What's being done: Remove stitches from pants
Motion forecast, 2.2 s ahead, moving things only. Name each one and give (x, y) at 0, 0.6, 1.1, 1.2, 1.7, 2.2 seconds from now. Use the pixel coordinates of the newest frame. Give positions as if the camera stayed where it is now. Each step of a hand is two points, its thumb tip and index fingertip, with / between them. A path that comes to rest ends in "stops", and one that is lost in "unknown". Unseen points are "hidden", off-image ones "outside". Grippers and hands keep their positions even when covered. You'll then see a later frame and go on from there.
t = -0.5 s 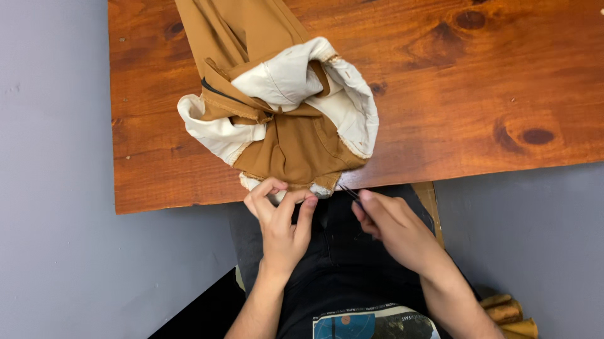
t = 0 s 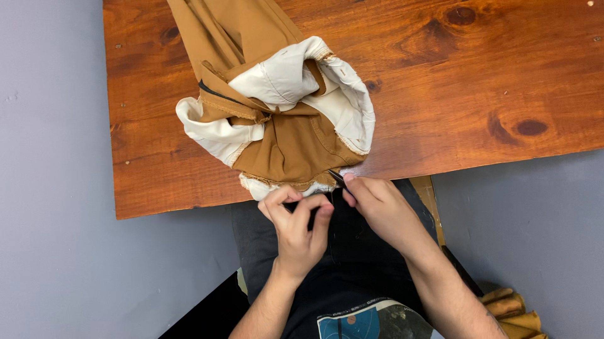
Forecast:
blue-handled thread snips: (341, 181) (413, 205) (370, 208) (350, 200) (349, 158) (356, 134)
thin pale thread: (331, 199) (346, 221) (324, 209) (326, 212) (321, 250) hidden
left hand: (330, 206)/(326, 207) (404, 269)/(403, 267) (322, 224)/(321, 225) (317, 220)/(325, 213) (324, 298)/(298, 316) outside
right hand: (348, 177)/(353, 209) (425, 202)/(409, 212) (344, 215)/(346, 193) (328, 202)/(331, 199) (315, 157)/(340, 179) (319, 139)/(331, 161)

